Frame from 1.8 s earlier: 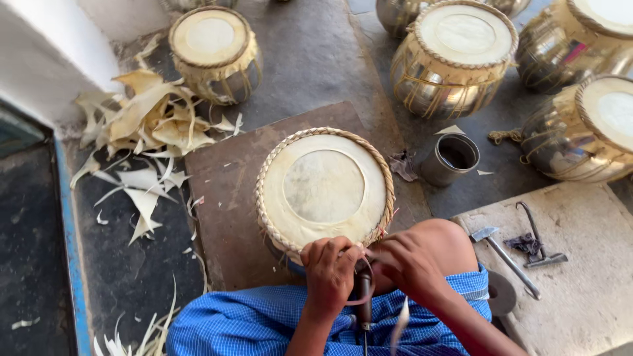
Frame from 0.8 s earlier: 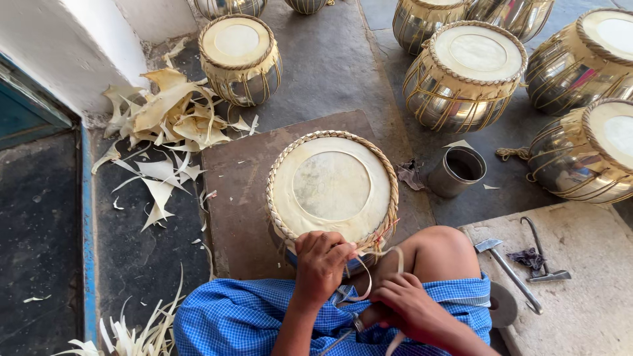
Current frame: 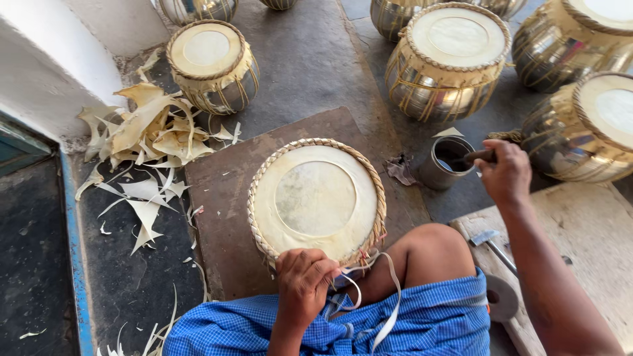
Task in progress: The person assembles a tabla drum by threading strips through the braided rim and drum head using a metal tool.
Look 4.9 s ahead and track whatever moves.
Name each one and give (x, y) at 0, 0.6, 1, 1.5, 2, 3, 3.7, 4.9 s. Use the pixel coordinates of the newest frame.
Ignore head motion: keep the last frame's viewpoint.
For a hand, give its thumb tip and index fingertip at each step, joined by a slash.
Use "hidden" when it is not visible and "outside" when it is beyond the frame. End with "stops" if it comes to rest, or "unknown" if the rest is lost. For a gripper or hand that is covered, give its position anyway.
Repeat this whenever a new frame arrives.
awl with a brown wooden handle: (481, 156) (483, 125) (383, 188) (338, 210) (274, 189) (319, 239) stops
pale rawhide lacing strip: (358, 293) (363, 299) (366, 306) (366, 306) (366, 306) (366, 306) (346, 327) (326, 342)
left hand: (341, 269)/(335, 265) (333, 259)/(327, 252) (314, 243)/(315, 229) (318, 252)/(314, 240) (310, 251)/(306, 239) (311, 268)/(307, 258) (317, 279)/(309, 271) (359, 348)/(363, 331)
right hand: (478, 162)/(488, 143) (478, 126)/(495, 107) (393, 181)/(388, 176) (382, 165)/(373, 183) (296, 174)/(289, 185) (328, 232)/(331, 223) (347, 350)/(346, 355) outside/(352, 349)

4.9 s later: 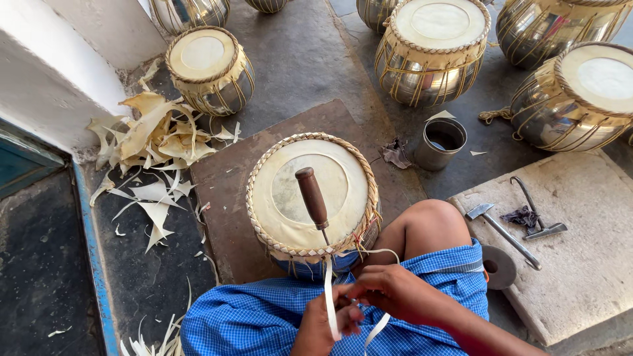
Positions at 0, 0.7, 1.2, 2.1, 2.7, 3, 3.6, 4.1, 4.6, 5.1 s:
awl with a brown wooden handle: (314, 201) (314, 201) (314, 201) (315, 199) (325, 201) (307, 189) (350, 257) (393, 323) stops
pale rawhide lacing strip: (330, 305) (336, 299) (342, 303) (326, 304) (339, 293) (347, 288) (339, 274) (333, 263) (389, 201) (328, 282)
left hand: (359, 305)/(362, 292) (332, 277)/(335, 269) (331, 274)/(332, 270) (333, 278)/(333, 268) (337, 268)/(321, 260) (344, 263)/(341, 245) (337, 256)/(335, 235) (332, 256)/(321, 244) (333, 261)/(327, 247) (336, 261)/(325, 248)
right hand: (360, 306)/(350, 299) (362, 309)/(359, 300) (359, 322)/(357, 317) (291, 184)/(296, 167) (302, 177)/(301, 169) (296, 198)/(306, 161) (395, 256)/(374, 220) (340, 250)/(340, 226) (338, 235)/(346, 229) (350, 291)/(319, 243)

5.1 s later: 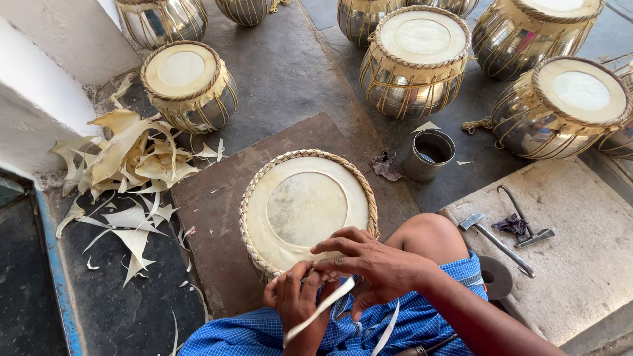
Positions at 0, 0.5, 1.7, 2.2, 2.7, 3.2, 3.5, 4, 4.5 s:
awl with a brown wooden handle: (415, 351) (415, 351) (415, 351) (438, 340) (349, 192) (326, 201) (303, 202) (312, 232) (312, 225)
pale rawhide lacing strip: (324, 305) (340, 256) (310, 267) (301, 257) (284, 274) (285, 297) (282, 281) (336, 274) (342, 277)
left hand: (333, 282)/(320, 270) (333, 280)/(324, 272) (334, 282)/(325, 281) (322, 269)/(315, 276) (329, 270)/(324, 271) (329, 284)/(321, 271) (326, 273)/(318, 261) (310, 275)/(310, 272) (351, 316)/(353, 302)
right hand: (352, 316)/(317, 267) (332, 270)/(330, 264) (332, 303)/(338, 293) outside (376, 175)/(368, 176) (338, 182)/(325, 192) (326, 179)/(314, 202) (300, 206)/(303, 240) (362, 304)/(356, 307)

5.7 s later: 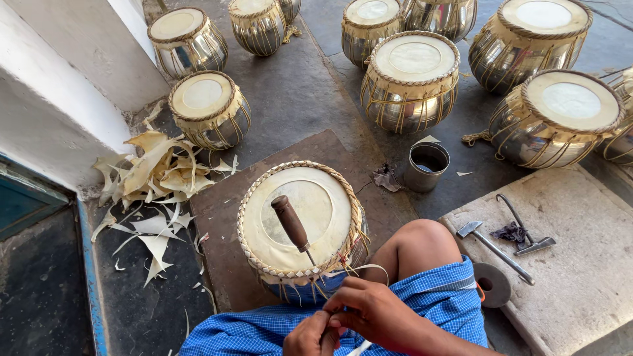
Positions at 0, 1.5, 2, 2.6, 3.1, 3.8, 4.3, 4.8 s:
awl with a brown wooden handle: (292, 225) (285, 244) (286, 237) (290, 230) (297, 232) (291, 229) (272, 214) (297, 249)
pale rawhide lacing strip: (322, 292) outside outside outside outside (266, 298) (254, 285) (256, 286)
left hand: (334, 322)/(333, 313) (312, 303)/(313, 296) (322, 298)/(318, 295) (318, 291)/(320, 288) (320, 292)/(325, 293) (315, 294)/(295, 300) (320, 280)/(312, 263) (315, 277)/(312, 265)
right hand: (334, 322)/(332, 308) (262, 212)/(256, 211) (262, 209)/(256, 204) (268, 201)/(263, 198) (274, 200)/(266, 199) (281, 204)/(278, 205) (262, 221)/(267, 187) (314, 220)/(301, 220)

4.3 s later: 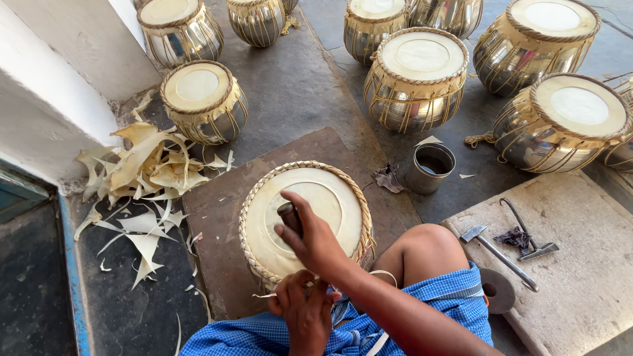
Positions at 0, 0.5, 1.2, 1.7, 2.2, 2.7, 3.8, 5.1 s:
awl with a brown wooden handle: (294, 223) (316, 258) hidden hidden outside stops
pale rawhide lacing strip: (269, 295) (269, 295) (334, 288) (331, 270) (338, 267) (330, 267) (322, 256) (326, 250)
left hand: (336, 290)/(329, 272) (331, 287)/(329, 275) (334, 289)/(290, 273) (338, 315)/(322, 311) (340, 301)/(332, 303) (343, 299)/(336, 301) (336, 317)/(335, 311) (327, 292)/(330, 291)
right hand: (280, 229)/(287, 195) (337, 230)/(322, 230) (325, 285)/(329, 276) (335, 276)/(333, 267) (332, 262)/(336, 259) (326, 280)/(332, 268) (327, 276)/(336, 269) (322, 274)/(330, 272)

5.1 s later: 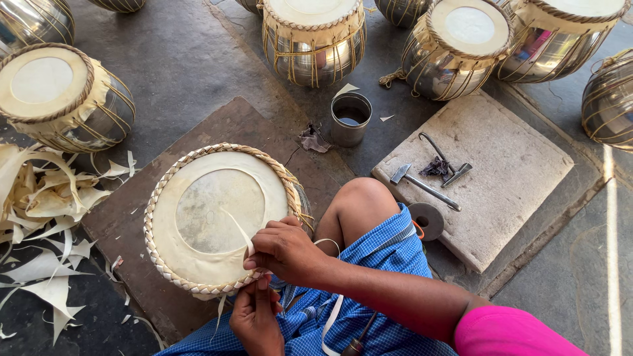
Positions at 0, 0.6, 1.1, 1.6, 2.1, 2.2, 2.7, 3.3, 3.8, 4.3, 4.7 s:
awl with a brown wooden handle: (354, 347) (354, 347) (348, 339) (406, 83) (360, 105) (363, 98) (305, 110) (254, 193) (189, 225) (178, 248) (206, 230)
pale rawhide lacing strip: (246, 239) (239, 243) (227, 242) (222, 240) stops
left hand: (262, 278)/(267, 275) (266, 280)/(272, 276) (264, 292)/(270, 288) (263, 304)/(263, 300) (261, 304)/(259, 303) (256, 305)/(252, 303) (256, 262)/(241, 262) (244, 260)/(235, 251) (235, 261)/(226, 247) (226, 268)/(218, 252) (220, 270)/(210, 254)
right hand: (246, 268)/(255, 262) (295, 296)/(298, 284) outside (384, 121)/(397, 91) (355, 114)/(361, 98) (356, 104)/(363, 91) (318, 95)/(319, 54) (270, 155)/(265, 175) (204, 169)/(198, 187) (165, 217)/(165, 234) (209, 217)/(197, 195)

